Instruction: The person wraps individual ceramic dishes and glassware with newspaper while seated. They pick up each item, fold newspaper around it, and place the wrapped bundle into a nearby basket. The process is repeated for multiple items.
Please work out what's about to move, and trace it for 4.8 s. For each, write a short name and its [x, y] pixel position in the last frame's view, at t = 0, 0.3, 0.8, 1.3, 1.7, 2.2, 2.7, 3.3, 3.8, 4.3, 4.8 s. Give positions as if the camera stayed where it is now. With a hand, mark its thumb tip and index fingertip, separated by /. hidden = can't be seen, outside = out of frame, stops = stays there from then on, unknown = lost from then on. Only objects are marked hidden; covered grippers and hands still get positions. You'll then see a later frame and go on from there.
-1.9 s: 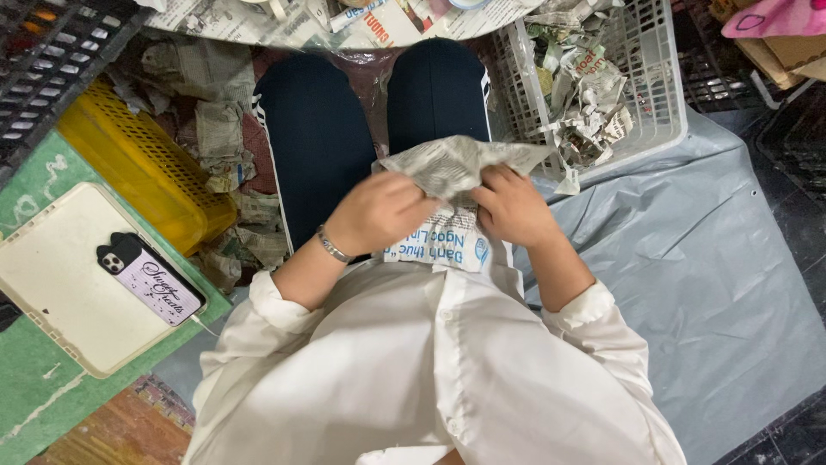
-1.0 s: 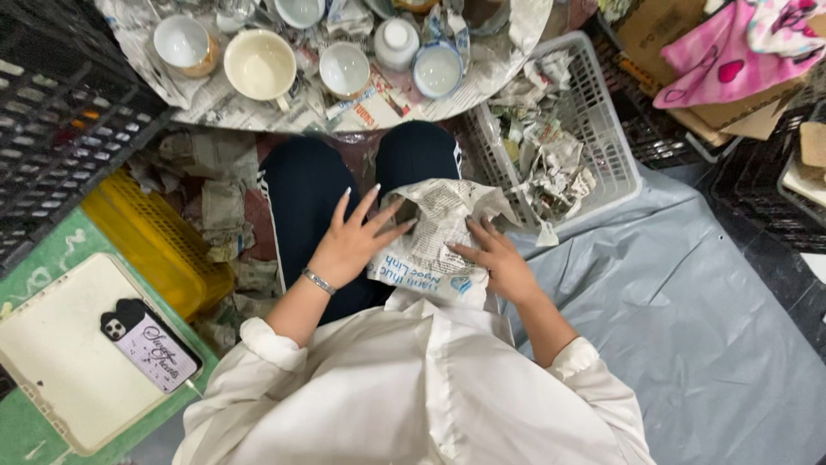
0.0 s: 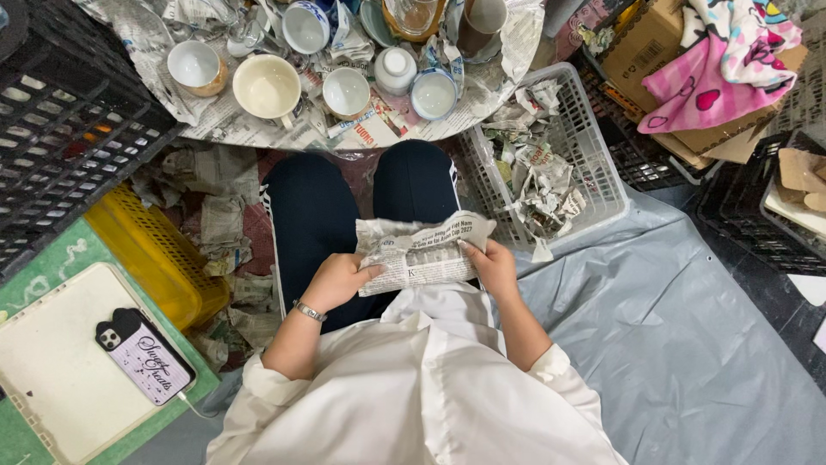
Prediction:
newspaper sheet with sports headline: [423, 253] [427, 243] [424, 237] [425, 234] [424, 235] [433, 233] [436, 234] [428, 226] [429, 216] [425, 214] [427, 224]
left hand: [383, 270]/[362, 282] [382, 250]/[376, 254] [379, 236]/[369, 242] [377, 238]/[363, 222] [446, 266]/[442, 228] [448, 266]/[427, 213] [449, 268]/[421, 209] [447, 259]/[442, 221] [450, 262]/[448, 221] [435, 275]/[418, 217] [431, 261]/[423, 216]
right hand: [465, 247]/[464, 245] [467, 241]/[464, 241] [473, 234]/[472, 242] [473, 232]/[473, 243] [475, 238]/[478, 247] [481, 242]/[479, 246] [483, 251]/[482, 252] [489, 235]/[485, 214] [419, 245]/[419, 210] [412, 254]/[405, 216] [453, 225]/[451, 199]

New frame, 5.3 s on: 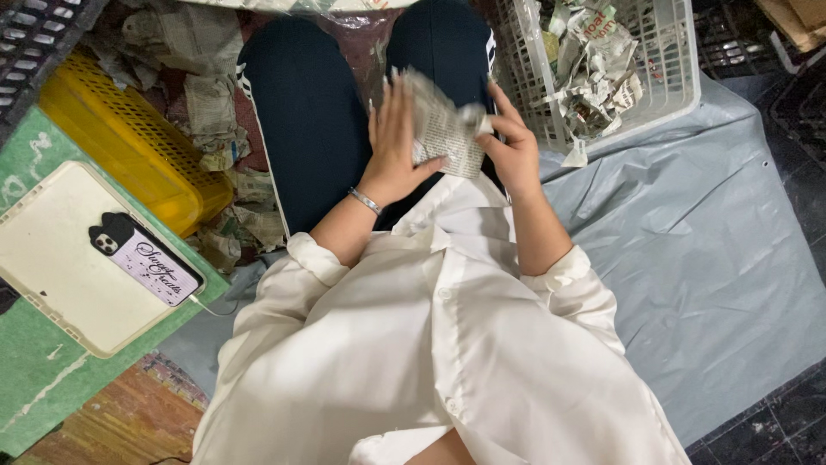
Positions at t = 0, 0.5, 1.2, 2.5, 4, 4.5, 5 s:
newspaper sheet with sports headline: [441, 129] [440, 149] [466, 141] [401, 14] hidden hidden hidden
left hand: [444, 164]/[415, 89] [410, 125]/[409, 89] [452, 157]/[451, 154] [395, 23]/[405, 16] outside outside outside
right hand: [477, 139]/[470, 121] [484, 151]/[469, 150] [479, 138]/[471, 115] [431, 26]/outside outside unknown

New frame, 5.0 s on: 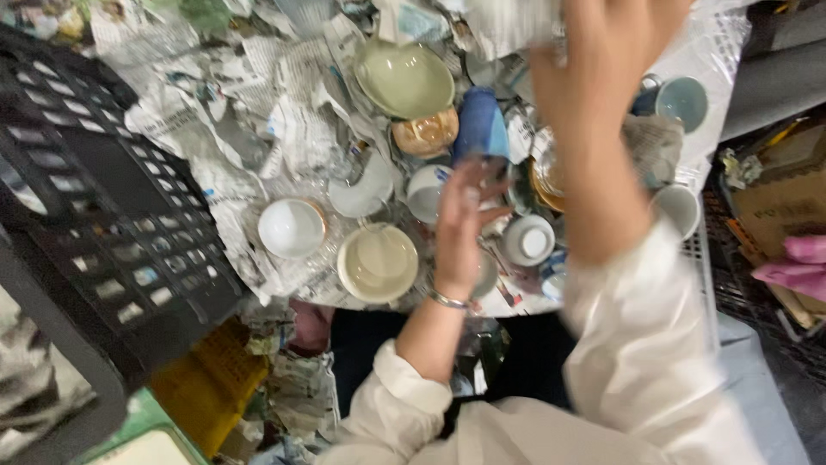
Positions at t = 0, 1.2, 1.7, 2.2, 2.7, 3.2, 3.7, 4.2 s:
newspaper sheet with blue headline and photo: [510, 19] [541, 244] [511, 240] [472, 242] [465, 258] [405, 211] [408, 203] [441, 197]
small white ceramic plate: hidden hidden hidden hidden hidden [600, 190] [556, 56] [537, 118]
left hand: [475, 203]/[480, 165] [508, 280]/[487, 206] [412, 274]/[428, 200] [393, 258]/[399, 211] [400, 230]/[427, 193] [391, 226]/[418, 197] [356, 238]/[347, 219] [373, 239]/[380, 210]
right hand: [561, 52]/outside [590, 245]/[580, 212] [618, 229]/[602, 228] [594, 243]/[633, 230] [511, 273]/[504, 259] [621, 211]/[601, 225] [565, 31]/[583, 38] [568, 245]/[594, 209]

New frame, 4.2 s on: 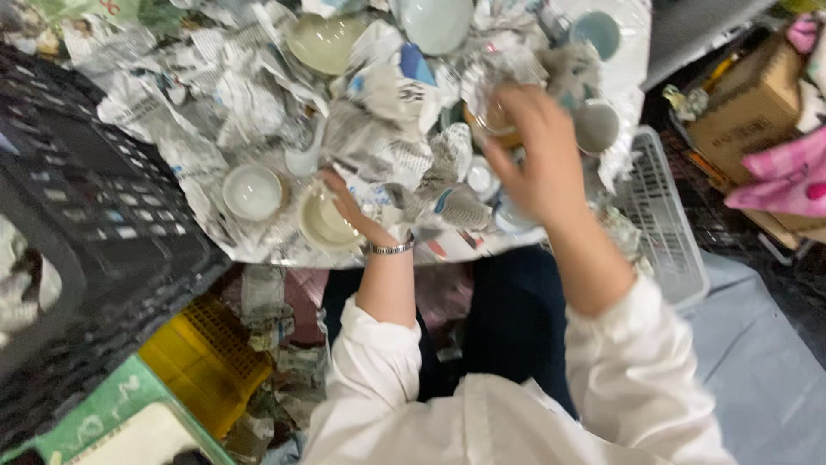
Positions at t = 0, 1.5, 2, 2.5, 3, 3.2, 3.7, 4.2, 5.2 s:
newspaper sheet with blue headline and photo: [394, 142] [603, 414] [537, 393] [516, 376] [505, 355] [499, 340] [524, 367] [511, 360] [529, 428]
crumpled torn newspaper scrap: hidden [730, 348] [611, 294] [639, 328] [548, 396] [536, 380] [582, 418] [584, 437] [517, 369]
left hand: [335, 188]/[339, 162] [491, 339]/[491, 316] [489, 367]/[493, 368] [492, 351]/[471, 312] [481, 338]/[460, 304] [470, 322]/[468, 303] [502, 347]/[497, 340] [507, 333]/[524, 313] [494, 374]/[493, 343]
right hand: [490, 141]/[501, 95] [692, 366]/[698, 349] [590, 311]/[588, 295] [638, 344]/[629, 326] [548, 396]/[552, 375] [564, 396]/[573, 390] [575, 445]/[577, 445] [641, 446]/[637, 447] [525, 412]/[538, 390]

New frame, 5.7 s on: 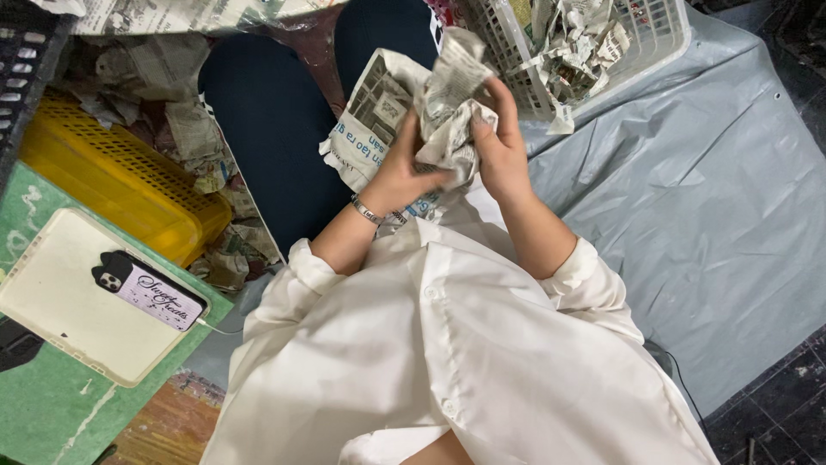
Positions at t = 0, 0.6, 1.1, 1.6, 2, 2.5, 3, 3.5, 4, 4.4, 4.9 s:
newspaper sheet with blue headline and photo: [381, 123] [381, 123] [381, 123] [381, 123] [381, 123] [381, 111] [429, 95] [436, 129] [394, 73] [375, 83] [386, 81]
crumpled torn newspaper scrap: [454, 110] [466, 114] [509, 133] [437, 116] [433, 84] [446, 103] outside [559, 11] stops
left hand: [451, 180]/[416, 98] [427, 143]/[411, 102] [429, 141]/[426, 113] [398, 150]/[430, 99] [404, 167]/[428, 119] [434, 187]/[439, 170] [432, 171]/[442, 151] [402, 143]/[414, 143] [375, 114]/[380, 69] [407, 169]/[361, 68] [364, 122]/[361, 111]
right hand: [466, 128]/[482, 80] [520, 116]/[524, 94] [580, 132]/[545, 99] [463, 123]/[456, 103] [426, 162]/[448, 81] [454, 128]/[458, 111] [621, 34]/[652, 3] [574, 62]/[580, 54] [423, 175]/[420, 104] [450, 124]/[435, 117] [485, 86]/[467, 79]

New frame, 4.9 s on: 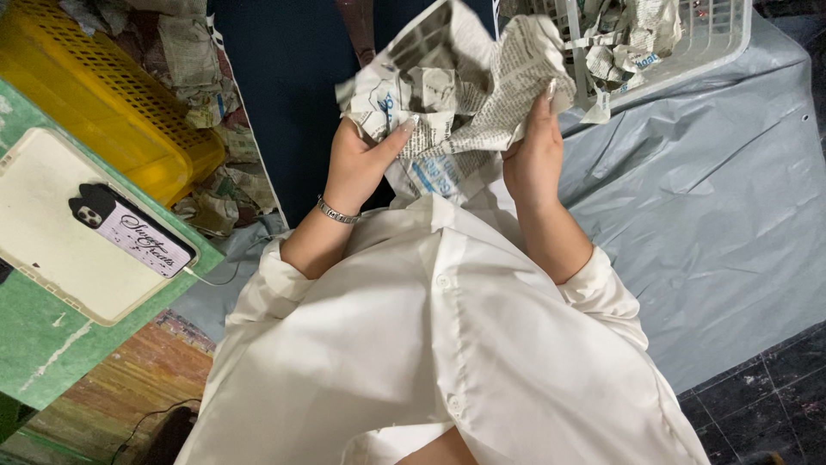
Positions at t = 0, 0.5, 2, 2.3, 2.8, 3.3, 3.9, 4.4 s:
newspaper sheet with blue headline and photo: [449, 97] [452, 78] [454, 84] [478, 93] [501, 107] [427, 100] [432, 92] [448, 98]
left hand: [407, 124]/[406, 109] [450, 137]/[456, 119] [482, 161]/[494, 126] [488, 175]/[500, 115] [485, 158]/[492, 117] [479, 141]/[477, 84] [430, 138]/[419, 85] [471, 130]/[457, 52]
right hand: [543, 104]/[525, 89] [450, 174]/[469, 103] [516, 170]/[545, 75] [578, 101]/[569, 107] [602, 79]/[590, 53] [443, 146]/[455, 84] [445, 170]/[457, 70] [483, 126]/[484, 66]

